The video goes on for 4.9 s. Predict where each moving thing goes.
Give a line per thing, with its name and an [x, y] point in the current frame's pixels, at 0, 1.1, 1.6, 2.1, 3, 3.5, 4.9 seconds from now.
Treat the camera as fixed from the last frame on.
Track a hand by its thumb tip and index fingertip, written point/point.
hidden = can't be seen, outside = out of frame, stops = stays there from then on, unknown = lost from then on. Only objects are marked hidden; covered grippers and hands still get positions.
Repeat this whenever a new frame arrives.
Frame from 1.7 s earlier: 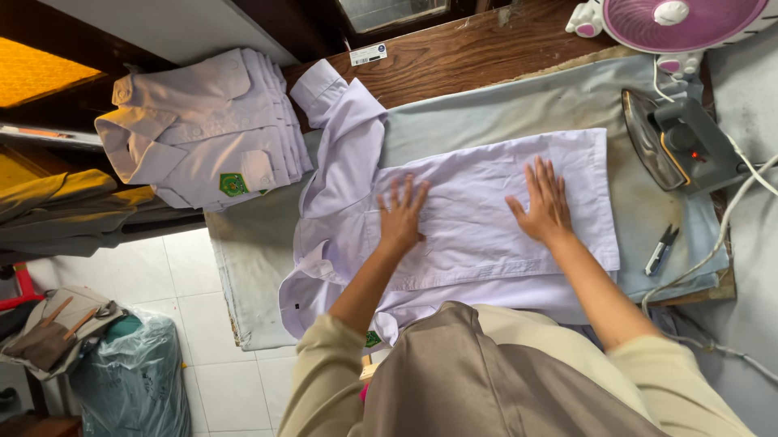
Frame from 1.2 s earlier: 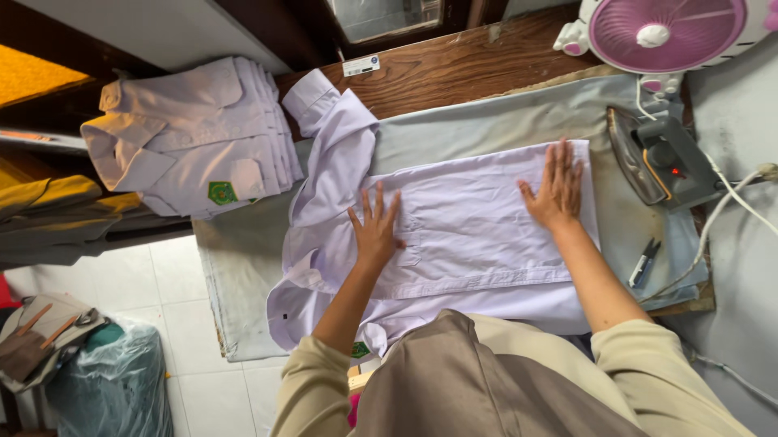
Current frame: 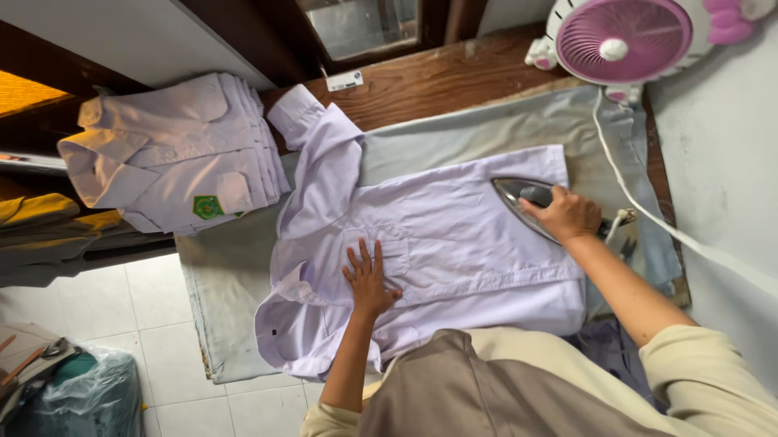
gray electric clothes iron: [541, 208] [509, 167] [460, 185] [405, 185] [426, 196] [403, 194] [514, 237]
left hand: [400, 297]/[378, 242] [349, 201]/[368, 170] [342, 179]/[338, 180] [343, 179]/[341, 179] [328, 180]/[338, 167] [327, 244]/[306, 212] [334, 308]/[323, 314]
right hand: [519, 205]/[558, 203] [493, 176]/[523, 160] [451, 211]/[470, 188] [395, 200]/[420, 183] [420, 208]/[444, 193] [388, 205]/[415, 194] [501, 242]/[536, 232]

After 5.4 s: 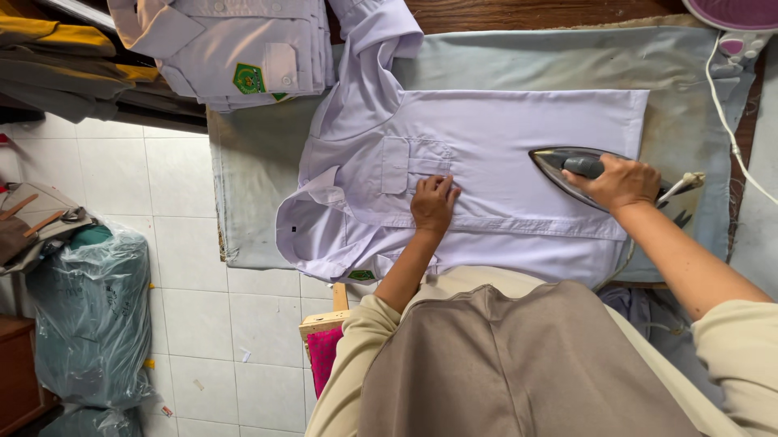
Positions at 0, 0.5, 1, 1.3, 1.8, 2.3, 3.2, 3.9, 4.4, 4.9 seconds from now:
pale lavender uniform shirt: [438, 170] [438, 170] [438, 170] [438, 170] [439, 173] [441, 170] [421, 158] [433, 157] [437, 155] [440, 156]
gray electric clothes iron: [587, 176] [617, 189] [562, 152] [450, 164] [445, 165] [400, 181] [331, 163] [356, 186] [368, 191] [389, 186]
left hand: [456, 188]/[451, 177] [445, 184]/[446, 188] [360, 339]/[343, 336] [377, 340]/[365, 348] [319, 181]/[321, 198] [304, 188]/[306, 197] [288, 286]/[276, 283] [329, 230]/[321, 221] [322, 231]/[321, 224] [294, 148]/[302, 155]
right hand: [564, 174]/[609, 179] [596, 190]/[631, 186] [538, 151]/[570, 144] [416, 167]/[449, 154] [415, 172]/[450, 158] [372, 183]/[409, 169] [310, 174]/[336, 150] [335, 197]/[360, 178] [365, 206]/[371, 188] [375, 200]/[398, 181]

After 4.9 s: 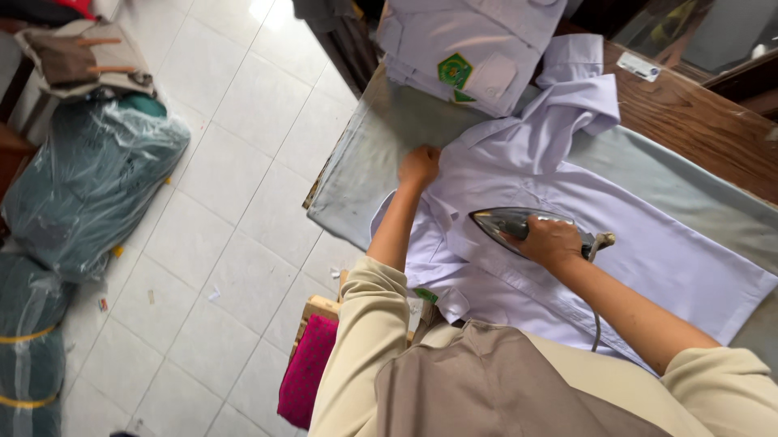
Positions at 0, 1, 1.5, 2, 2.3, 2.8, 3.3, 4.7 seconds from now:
gray electric clothes iron: [525, 233] [518, 205] [506, 193] [501, 207] [487, 197] [498, 234] [518, 246] [598, 247]
left hand: [436, 148]/[434, 157] [451, 137]/[448, 137] [429, 166]/[414, 180] [429, 209]/[425, 214] [418, 212]/[416, 214] [422, 210]/[420, 215] [417, 225]/[414, 226] [409, 224]/[412, 226]
right hand: [506, 239]/[535, 233] [491, 201]/[522, 205] [485, 196]/[514, 191] [487, 215]/[507, 204] [474, 198]/[492, 191] [473, 241]/[497, 235] [494, 251]/[521, 247] [574, 237]/[609, 247]

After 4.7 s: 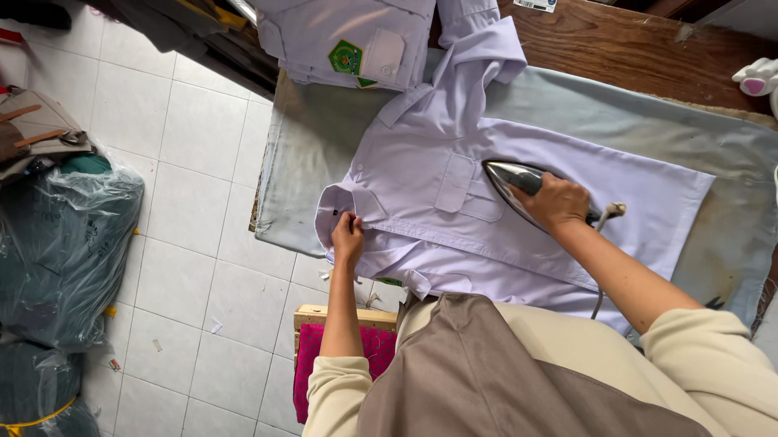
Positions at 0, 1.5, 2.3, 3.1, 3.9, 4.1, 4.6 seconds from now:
pale lavender uniform shirt: [490, 198] [500, 198] [500, 198] [490, 179] [484, 180] [484, 186] [501, 198]
gray electric clothes iron: [535, 195] [638, 187] [690, 204] [487, 199] [435, 169] [492, 200] [594, 234]
left hand: [358, 220]/[360, 220] [476, 212]/[473, 180] [475, 210]/[467, 178] [357, 203]/[364, 192] [364, 204]/[368, 203] [372, 203]/[370, 202] [483, 206]/[471, 176]
right hand: [510, 192]/[546, 192] [618, 173]/[654, 185] [675, 190]/[715, 199] [467, 214]/[491, 199] [412, 180]/[435, 165] [469, 210]/[496, 200] [572, 241]/[605, 235]

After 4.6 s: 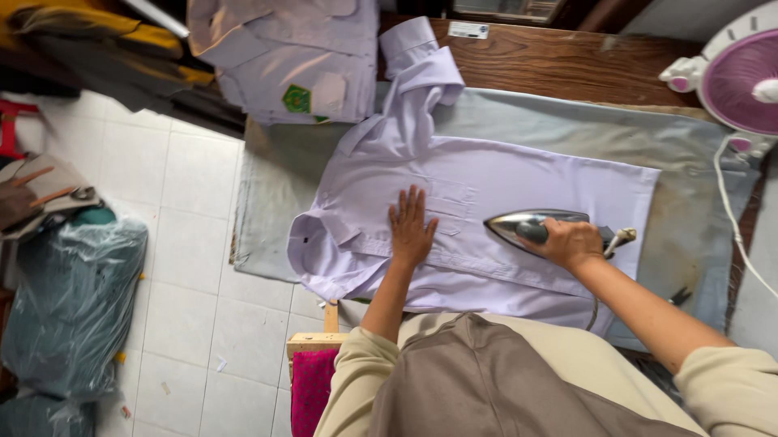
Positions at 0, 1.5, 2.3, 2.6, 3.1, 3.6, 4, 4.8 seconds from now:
pale lavender uniform shirt: [452, 210] [436, 209] [434, 198] [443, 205] [447, 207] [440, 207] stops
left hand: [437, 219]/[422, 192] [317, 214]/[304, 205] [327, 199]/[328, 195] [329, 199]/[332, 196] stops

